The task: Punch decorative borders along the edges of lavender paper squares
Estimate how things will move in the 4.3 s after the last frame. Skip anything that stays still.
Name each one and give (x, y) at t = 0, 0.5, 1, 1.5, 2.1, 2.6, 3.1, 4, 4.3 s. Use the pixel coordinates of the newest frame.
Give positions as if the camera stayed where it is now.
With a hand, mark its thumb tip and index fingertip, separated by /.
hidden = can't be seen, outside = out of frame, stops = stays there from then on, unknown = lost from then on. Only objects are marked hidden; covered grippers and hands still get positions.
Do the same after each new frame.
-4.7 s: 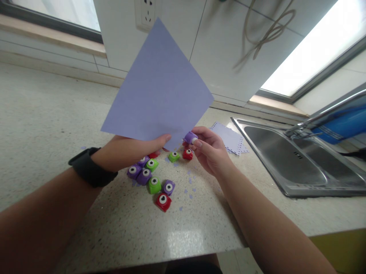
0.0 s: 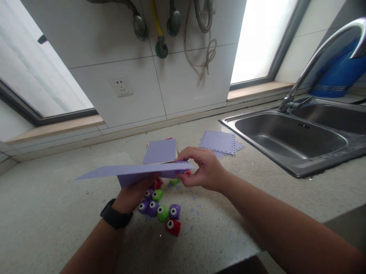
lavender paper square: (140, 170) (152, 144) (150, 142) (151, 145) (145, 146) (141, 146) (142, 147) stops
purple craft punch: (183, 168) (183, 156) (183, 154) (181, 160) (185, 165) (185, 177) (183, 180) hidden hidden
left hand: (157, 172)/(159, 180) (157, 164)/(160, 180) (151, 162)/(152, 176) (139, 158)/(142, 157) (133, 157)/(137, 153) (131, 157)/(134, 154) (131, 158)/(135, 153) (133, 160)/(137, 154) (133, 163)/(136, 158)
right hand: (180, 176)/(177, 165) (179, 160)/(180, 154) (179, 155)/(180, 154) (176, 161)/(178, 163) (184, 164)/(186, 165) (184, 178)/(183, 180) (182, 186)/(174, 171) (181, 175)/(174, 175) (179, 173)/(172, 166)

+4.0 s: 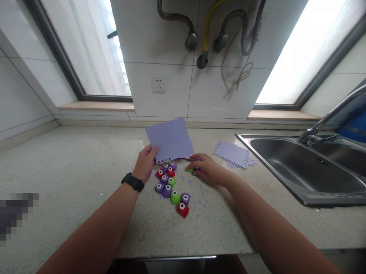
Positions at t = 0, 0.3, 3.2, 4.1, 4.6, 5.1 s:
lavender paper square: (170, 140) (169, 141) (174, 152) (175, 154) (173, 153) (169, 147)
left hand: (160, 147)/(162, 144) (159, 150)/(161, 147) (164, 161)/(165, 164) (161, 155)/(158, 170) (164, 163)/(164, 163) (163, 162)/(162, 162)
right hand: (194, 172)/(188, 170) (193, 170)/(188, 162) unknown

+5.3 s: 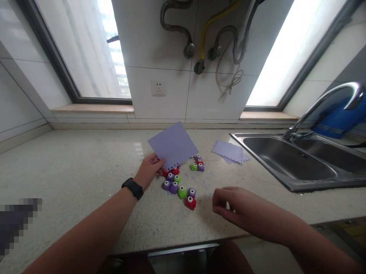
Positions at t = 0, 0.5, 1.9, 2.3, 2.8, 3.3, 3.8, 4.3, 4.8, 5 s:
lavender paper square: (173, 145) (172, 143) (165, 143) (167, 145) (168, 144) (173, 146) (174, 145) stops
red craft punch: (190, 202) (188, 203) (187, 156) (187, 157) (186, 158) (184, 161) stops
left hand: (168, 160)/(166, 159) (168, 159)/(166, 157) (171, 162)/(170, 167) (171, 164)/(170, 170) (172, 165)/(170, 172) (171, 164)/(170, 170) (172, 165)/(171, 170) (172, 165)/(171, 171) stops
right hand: (215, 212)/(217, 217) (192, 207)/(189, 202) (187, 157)/(187, 156) (185, 159)/(186, 158) (185, 161)/(186, 159) (184, 163)/(184, 164) (183, 166)/(183, 165) stops

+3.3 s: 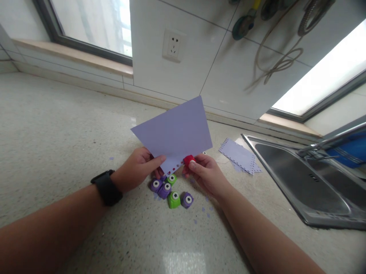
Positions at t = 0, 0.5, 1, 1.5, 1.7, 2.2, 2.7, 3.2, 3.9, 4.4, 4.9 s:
lavender paper square: (176, 134) (178, 134) (181, 137) (182, 138) (181, 137) (177, 135) (175, 137) (175, 137) (176, 137) (175, 142) (173, 142)
left hand: (169, 160)/(165, 167) (169, 161)/(166, 167) (170, 162)/(166, 169) (170, 162)/(166, 171) (170, 163)/(166, 171) (171, 165)/(171, 169) (170, 165)/(168, 171) (170, 166)/(167, 171) (172, 168)/(174, 168) stops

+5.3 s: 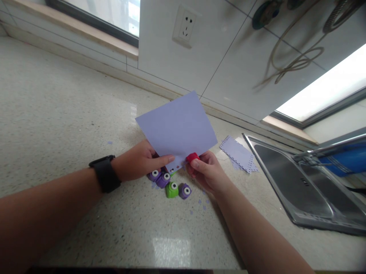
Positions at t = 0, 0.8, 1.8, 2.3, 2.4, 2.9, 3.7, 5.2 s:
lavender paper square: (178, 129) (181, 128) (175, 121) (172, 115) (172, 114) (170, 110) (183, 127) (193, 120)
red craft punch: (192, 159) (192, 161) (203, 154) (195, 157) (193, 163) (187, 169) stops
left hand: (175, 160)/(179, 158) (175, 160)/(180, 159) (171, 154)/(165, 162) (169, 146)/(162, 158) (169, 145)/(162, 155) (167, 141)/(162, 149) (167, 141)/(166, 147) (166, 136)/(162, 135)
right hand: (190, 162)/(192, 164) (189, 162)/(192, 168) (204, 152)/(201, 155) (192, 160)/(189, 159) (189, 165)/(188, 160) (184, 170)/(185, 171) (205, 142)/(205, 149) (211, 140)/(208, 144)

